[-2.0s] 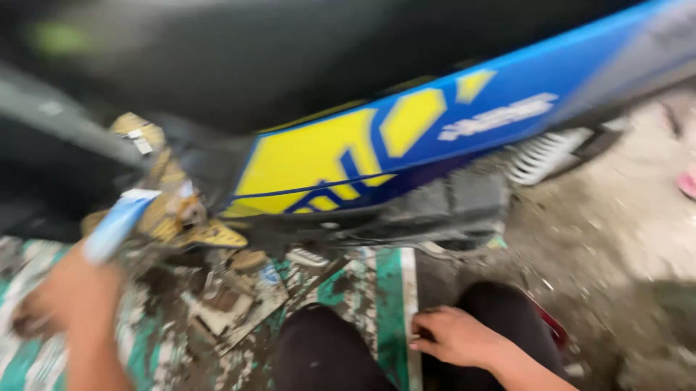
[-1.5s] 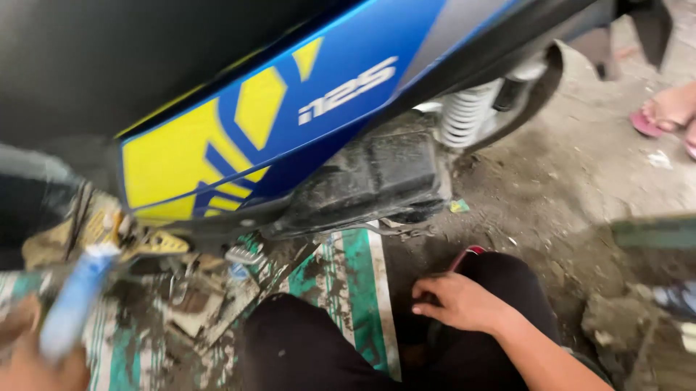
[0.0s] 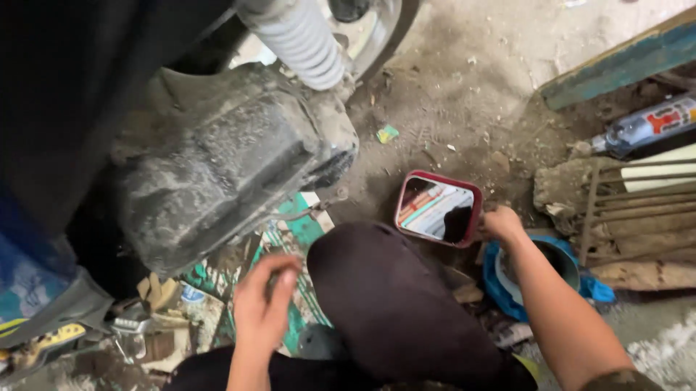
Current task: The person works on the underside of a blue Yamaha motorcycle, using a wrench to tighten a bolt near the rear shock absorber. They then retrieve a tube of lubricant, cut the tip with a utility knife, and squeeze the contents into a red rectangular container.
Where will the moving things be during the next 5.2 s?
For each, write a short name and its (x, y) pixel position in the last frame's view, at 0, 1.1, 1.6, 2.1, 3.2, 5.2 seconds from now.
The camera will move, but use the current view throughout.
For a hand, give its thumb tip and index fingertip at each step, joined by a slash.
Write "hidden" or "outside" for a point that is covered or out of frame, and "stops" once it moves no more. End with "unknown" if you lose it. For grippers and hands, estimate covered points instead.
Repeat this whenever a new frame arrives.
red rectangular container: (438, 209) (428, 226) (442, 198) (447, 213) outside outside
left hand: (292, 276)/(295, 263) (393, 225)/(388, 215) (397, 210)/(392, 196) (374, 236)/(373, 225) outside outside
right hand: (479, 216)/(477, 220) (468, 219)/(473, 212) (488, 199)/(488, 186) (516, 192)/(494, 168) outside/(277, 387) unknown

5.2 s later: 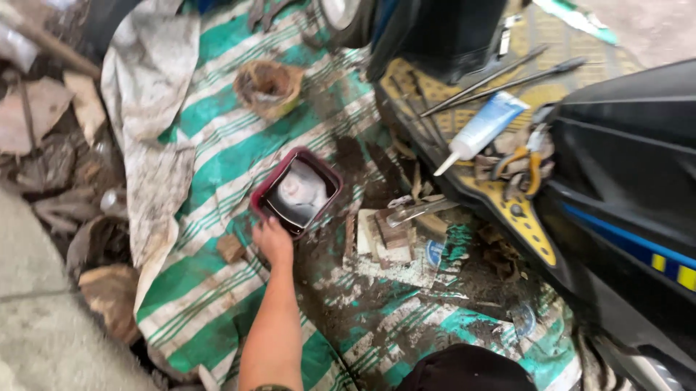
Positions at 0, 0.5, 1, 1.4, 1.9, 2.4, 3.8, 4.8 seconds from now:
red rectangular container: (297, 192) (645, 260) stops
yellow-handled pliers: (524, 161) (524, 161) (524, 161) (503, 198) outside outside outside outside
left hand: (272, 214)/(269, 216) (434, 220)/(421, 201) (458, 100)/(457, 100) (458, 212)/(456, 196) outside unknown

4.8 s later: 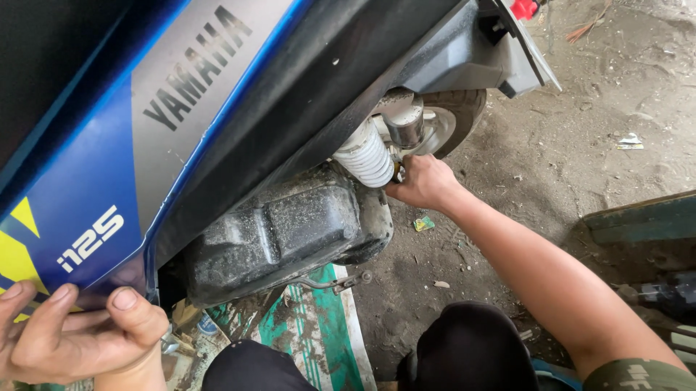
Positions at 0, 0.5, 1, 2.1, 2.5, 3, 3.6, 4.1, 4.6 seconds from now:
yellow-handled pliers: (397, 171) (398, 173) (404, 173) (415, 184) (356, 348) (398, 352) (417, 359) (420, 369) (412, 305)
left hand: (120, 297)/(64, 286) (119, 298)/(68, 291) (120, 294)/(65, 282) outside/(217, 374) (346, 335)/(373, 330) (390, 335)/(412, 342) (413, 346)/(432, 346) (417, 359)/(437, 357) (401, 285)/(424, 287)
right hand: (390, 189)/(410, 186) (392, 184)/(413, 164) (399, 183)/(419, 169) (423, 218)/(415, 188) (403, 281)/(405, 274) (382, 147)/(390, 135) (389, 153)/(384, 139) (408, 163)/(384, 156) (429, 219)/(434, 224)

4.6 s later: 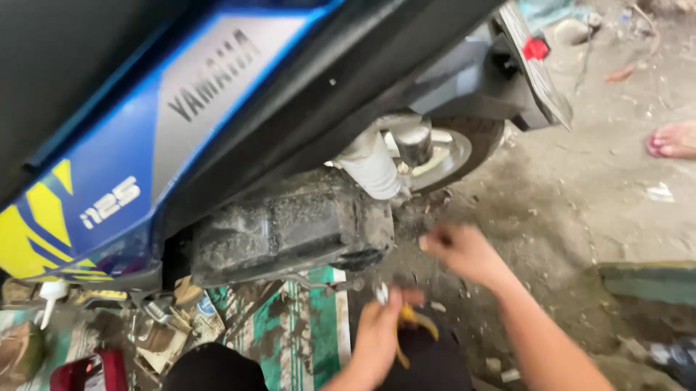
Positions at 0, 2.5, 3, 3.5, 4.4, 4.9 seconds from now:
yellow-handled pliers: (403, 313) (426, 166) hidden hidden hidden (387, 149)
left hand: (394, 293)/(418, 298) (109, 246)/(1, 231) (107, 247)/(13, 249) (101, 248)/(26, 232) (87, 257)/(20, 232) (79, 267)/outside
right hand: (429, 235)/(434, 241) (427, 176)/(438, 163) (388, 142)/(411, 152) (384, 137)/(400, 137) (390, 160)/(394, 118) (391, 162)/(392, 125)

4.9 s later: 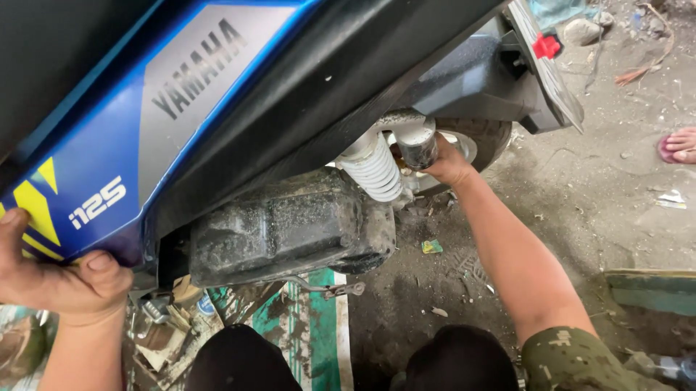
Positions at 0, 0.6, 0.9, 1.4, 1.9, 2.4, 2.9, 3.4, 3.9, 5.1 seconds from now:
yellow-handled pliers: (403, 163) (402, 163) (397, 162) (395, 161) (391, 161) (390, 159) (389, 159) (387, 161) (396, 162) hidden
left hand: (94, 262)/(12, 215) (92, 258)/outside (98, 250)/outside (85, 246)/outside (73, 252)/outside (77, 246)/outside (76, 244)/outside (74, 243)/outside (91, 231)/outside (101, 227)/(8, 169)
right hand: (407, 176)/(410, 139) (426, 186)/(408, 147) (420, 180)/(402, 137) (413, 178)/(397, 136) (407, 171)/(394, 131) (408, 169)/(398, 130) (401, 171)/(392, 134) (403, 173)/(396, 137) (396, 173)/(392, 139) (407, 179)/(403, 149)

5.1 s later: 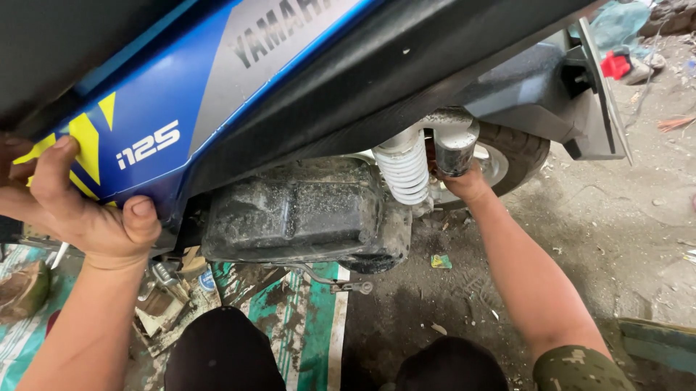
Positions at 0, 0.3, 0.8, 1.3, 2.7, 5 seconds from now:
yellow-handled pliers: hidden hidden hidden hidden outside (95, 253)
left hand: (144, 202)/(71, 142) (149, 202)/(75, 140) (152, 207)/(81, 135) (146, 203)/(86, 137) outside/(390, 386) (90, 318)/(93, 325)
right hand: (440, 181)/(439, 150) (443, 181)/(444, 149) (440, 175)/(444, 143) (438, 169)/(442, 146) (488, 227)/(481, 188) unknown

